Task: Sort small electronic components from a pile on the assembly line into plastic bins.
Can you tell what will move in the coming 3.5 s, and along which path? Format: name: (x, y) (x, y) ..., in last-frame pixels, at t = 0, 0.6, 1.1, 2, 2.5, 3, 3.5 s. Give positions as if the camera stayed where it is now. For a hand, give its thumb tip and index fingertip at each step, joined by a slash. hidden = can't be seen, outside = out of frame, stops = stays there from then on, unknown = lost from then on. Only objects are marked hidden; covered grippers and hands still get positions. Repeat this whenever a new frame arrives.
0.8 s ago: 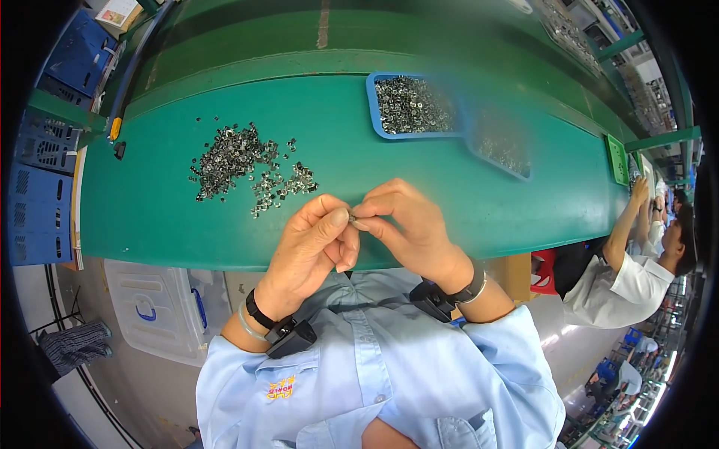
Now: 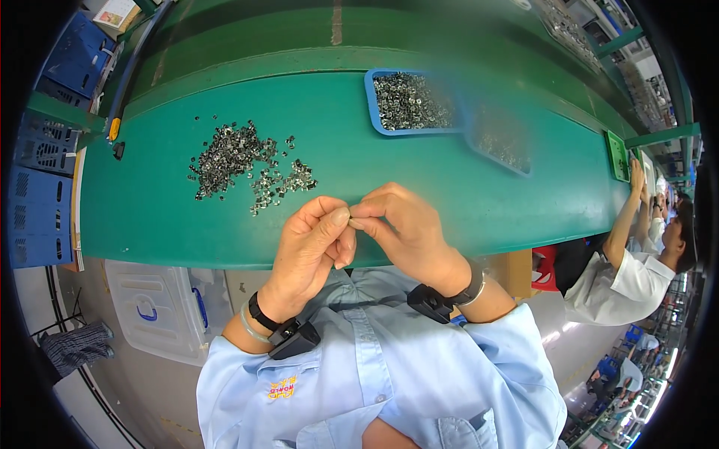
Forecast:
small round metal component: (349, 216) (347, 215) (350, 215) (353, 214) (350, 221) (351, 228) (353, 232)
left hand: (339, 209)/(348, 213) (334, 210)/(352, 212) (338, 210)/(350, 212) (341, 209)/(352, 213) (340, 223)/(342, 219) (346, 236)/(341, 226) (348, 240)/(343, 233)
right hand: (356, 224)/(358, 213) (359, 219)/(363, 209) (356, 223)/(360, 213) (360, 222)/(362, 211) (367, 226)/(369, 213) (364, 234)/(365, 223) (366, 240)/(368, 228)

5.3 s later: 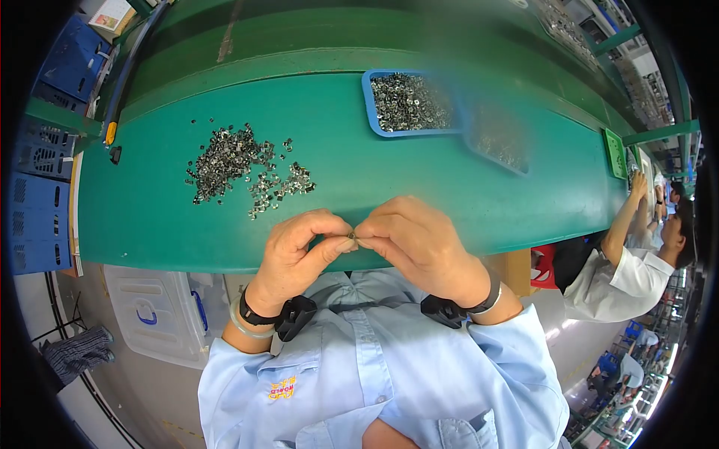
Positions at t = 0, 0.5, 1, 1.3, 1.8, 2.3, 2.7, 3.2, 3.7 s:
small round metal component: (353, 236) (353, 236) (354, 236) (353, 232) (354, 227) (357, 217) hidden hidden hidden
small black and silver component: (313, 185) (313, 185) (313, 185) (313, 185) (313, 185) (313, 185) (313, 185) (314, 185) (345, 183)
left hand: (350, 245)/(345, 237) (351, 245)/(346, 238) (352, 244)/(345, 238) (348, 238)/(344, 231) (338, 223)/(356, 223) (342, 214)/(357, 215) (332, 205)/(347, 201) (298, 223)/(312, 218) (306, 236)/(317, 227)

